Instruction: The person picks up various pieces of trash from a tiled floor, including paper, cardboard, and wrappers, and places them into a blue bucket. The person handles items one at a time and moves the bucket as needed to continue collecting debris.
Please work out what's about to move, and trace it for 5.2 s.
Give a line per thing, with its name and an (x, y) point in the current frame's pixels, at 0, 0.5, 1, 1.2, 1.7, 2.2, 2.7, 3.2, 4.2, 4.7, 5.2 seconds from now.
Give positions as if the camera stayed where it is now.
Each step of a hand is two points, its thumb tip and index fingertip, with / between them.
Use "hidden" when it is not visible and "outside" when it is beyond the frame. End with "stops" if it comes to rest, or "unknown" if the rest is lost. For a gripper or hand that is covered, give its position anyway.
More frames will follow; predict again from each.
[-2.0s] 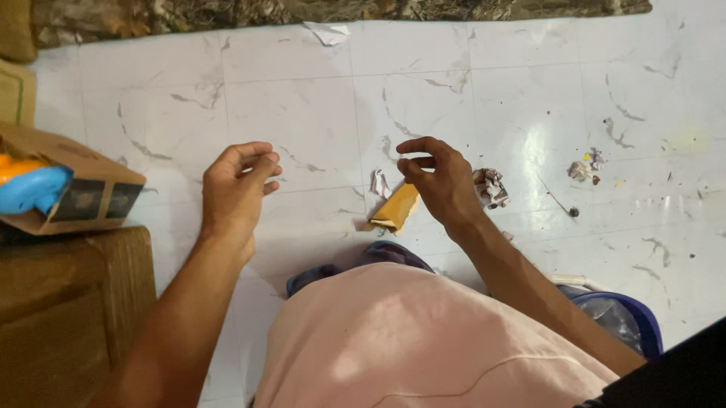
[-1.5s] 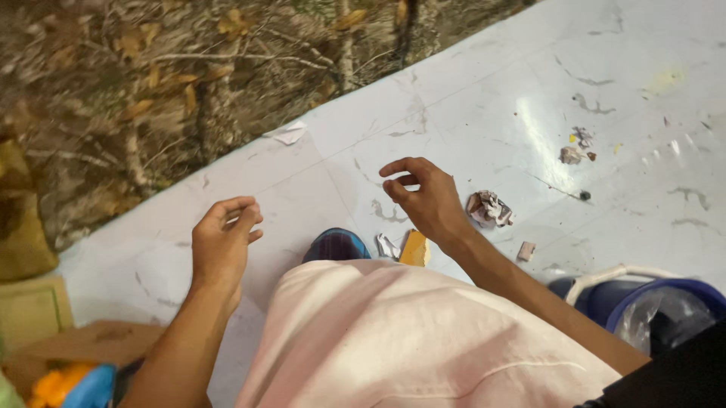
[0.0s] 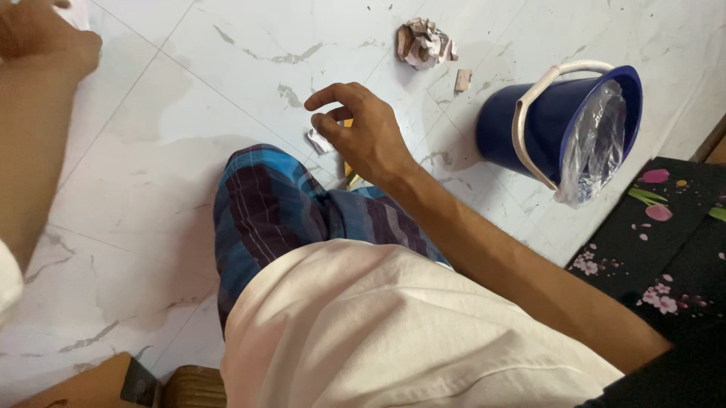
white paper scrap: (75, 14) (275, 68) (449, 140) (507, 183) (585, 260) (654, 254) (678, 253) (688, 257) (701, 278) (714, 274) (686, 275)
left hand: (108, 65)/(78, 44) (260, 82)/(263, 72) (437, 155)/(428, 128) (496, 169)/(496, 164) (586, 260)/(592, 245) (661, 255)/(652, 233) (680, 250)/(674, 235) (688, 244)/(677, 233) (707, 278)/(700, 265) (705, 260)/(709, 247) (696, 266)/(695, 256)
right hand: (317, 118)/(312, 109) (344, 132)/(340, 122) (461, 154)/(451, 138) (517, 198)/(504, 179) (592, 258)/(572, 241) (656, 255)/(642, 235) (670, 253)/(665, 243) (695, 259)/(681, 247) (683, 266)/(674, 257) (722, 283)/(697, 249) (683, 269)/(661, 248)

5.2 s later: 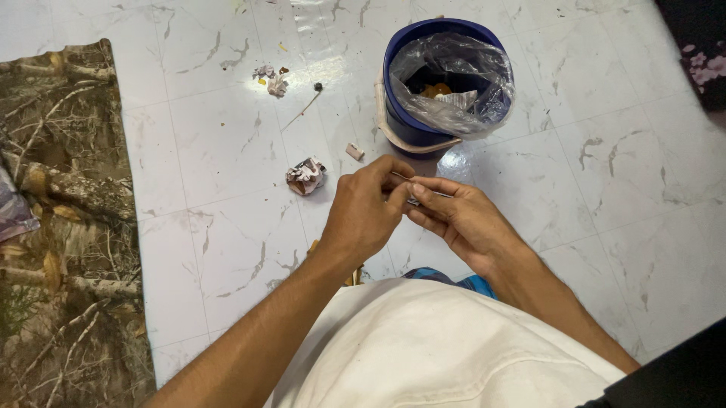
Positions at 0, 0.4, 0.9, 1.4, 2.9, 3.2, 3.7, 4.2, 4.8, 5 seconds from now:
white paper scrap: (412, 197) (411, 189) (417, 150) hidden hidden hidden hidden hidden hidden hidden
small cardboard scrap with green stripe: (357, 275) (357, 275) (357, 275) (357, 275) (357, 275) (355, 279) (349, 279) (342, 244) (349, 209) (358, 192)
left hand: (408, 186)/(408, 176) (412, 188)/(400, 174) (393, 160)/(383, 148) (324, 190)/(322, 177) (334, 284)/(335, 277) (321, 297)/(322, 290) (328, 281)/(322, 273) (328, 248)/(324, 238) (334, 225)/(329, 212) (340, 207)/(337, 195)
right hand: (418, 189)/(403, 187) (420, 187)/(405, 190) (426, 155)/(418, 149) (476, 117)/(465, 107) (352, 282)/(344, 275) (346, 294)/(342, 286) (342, 280)/(344, 277) (335, 246)/(335, 232) (343, 223)/(341, 200) (352, 204)/(349, 189)

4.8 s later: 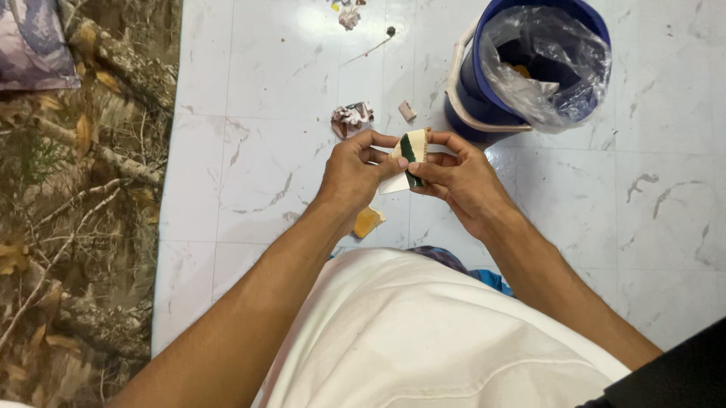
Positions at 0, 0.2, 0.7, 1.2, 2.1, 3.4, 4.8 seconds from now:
small cardboard scrap with green stripe: (406, 160) (424, 144) (457, 121) (458, 99) (458, 73) (603, 40) hidden
left hand: (405, 164)/(401, 150) (420, 147)/(419, 134) (446, 93)/(441, 128) (456, 101)/(452, 89) (459, 94)/(452, 111) (517, 51)/(522, 43) (338, 226)/(339, 214)
right hand: (415, 165)/(416, 142) (434, 147)/(434, 132) (476, 117)/(470, 115) (488, 96)/(469, 96) (476, 70)/(479, 66) (606, 51)/(634, 39) (394, 222)/(389, 221)

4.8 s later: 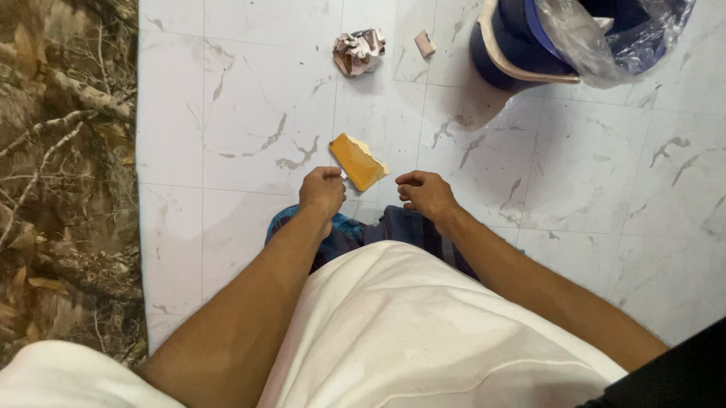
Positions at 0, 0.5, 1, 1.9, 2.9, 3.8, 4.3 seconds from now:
small crumpled white wrapper: (343, 175) (343, 175) (325, 167) (363, 162) (431, 124) (520, 107) (564, 81)
left hand: (339, 187)/(341, 172) (334, 188)/(329, 176) (334, 175)/(323, 174) (359, 171)/(358, 164) (436, 131)/(432, 101) (512, 117)/(525, 83) (560, 86)/(563, 67)
right hand: (404, 187)/(398, 184) (390, 197)/(385, 194) (395, 192)/(390, 191) (376, 171)/(372, 166) (440, 127)/(430, 119) (528, 113)/(519, 86) (603, 93)/(580, 86)

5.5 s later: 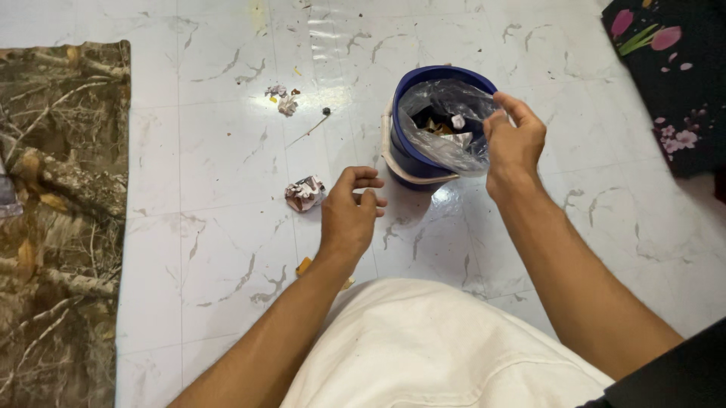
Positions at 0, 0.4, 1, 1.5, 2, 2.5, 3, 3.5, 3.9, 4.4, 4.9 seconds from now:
large yellow cardboard piece: (318, 273) (318, 273) (318, 273) (300, 272) (291, 276) (280, 275) (290, 281) (289, 251) (322, 247) (338, 223) (386, 199)
torn yellow and white cardboard half: hidden hidden hidden hidden hidden hidden hidden hidden hidden (289, 217) (319, 214)
left hand: (368, 192)/(375, 176) (288, 260)/(292, 248) (307, 298)/(311, 290) (318, 286)/(315, 283) (309, 289)/(307, 280) (310, 275)/(297, 248) (331, 256)/(329, 260) (323, 215)/(326, 230) (336, 204)/(331, 210) (276, 200)/(278, 205) (310, 204)/(309, 201)
right hand: (488, 117)/(490, 98) (382, 240)/(375, 236) (360, 292)/(352, 288) (357, 300)/(350, 298) (351, 284)/(350, 272) (341, 270)/(343, 274) (336, 265)/(342, 266) (328, 228)/(331, 224) (350, 238)/(356, 227) (368, 204)/(372, 204) (407, 198)/(400, 176)

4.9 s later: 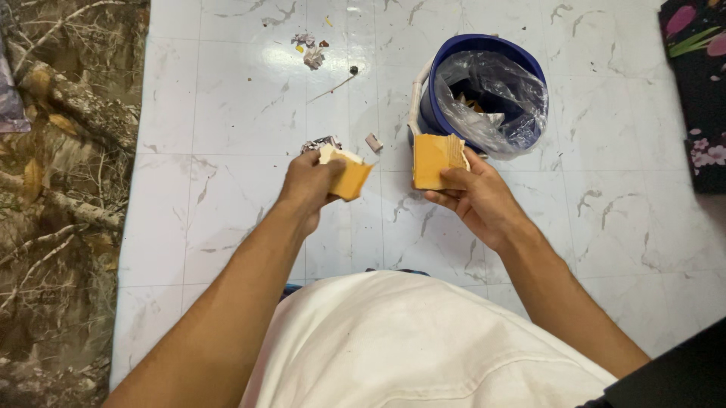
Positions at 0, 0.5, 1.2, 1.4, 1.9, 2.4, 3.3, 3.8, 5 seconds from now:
large yellow cardboard piece: (439, 162) (436, 158) (415, 173) (412, 167) (419, 158) (450, 148) (558, 74) (479, 104) (479, 104)
torn yellow and white cardboard half: (346, 173) (374, 165) (366, 151) (374, 148) (380, 150) (382, 149) (417, 147) (420, 142) hidden
left hand: (339, 161)/(337, 158) (365, 158)/(376, 145) (396, 145)/(378, 152) (399, 148)/(388, 148) (392, 135)/(397, 143) (386, 135)/(393, 143) (422, 154)/(414, 144) (425, 146)/(411, 139) (393, 167)/(387, 165)
right hand: (446, 168)/(440, 145) (444, 166)/(433, 147) (415, 167)/(408, 157) (397, 187)/(399, 158) (402, 177)/(418, 149) (446, 157)/(445, 151) (552, 97)/(570, 75) (516, 98)/(525, 88) (466, 139)/(453, 144)

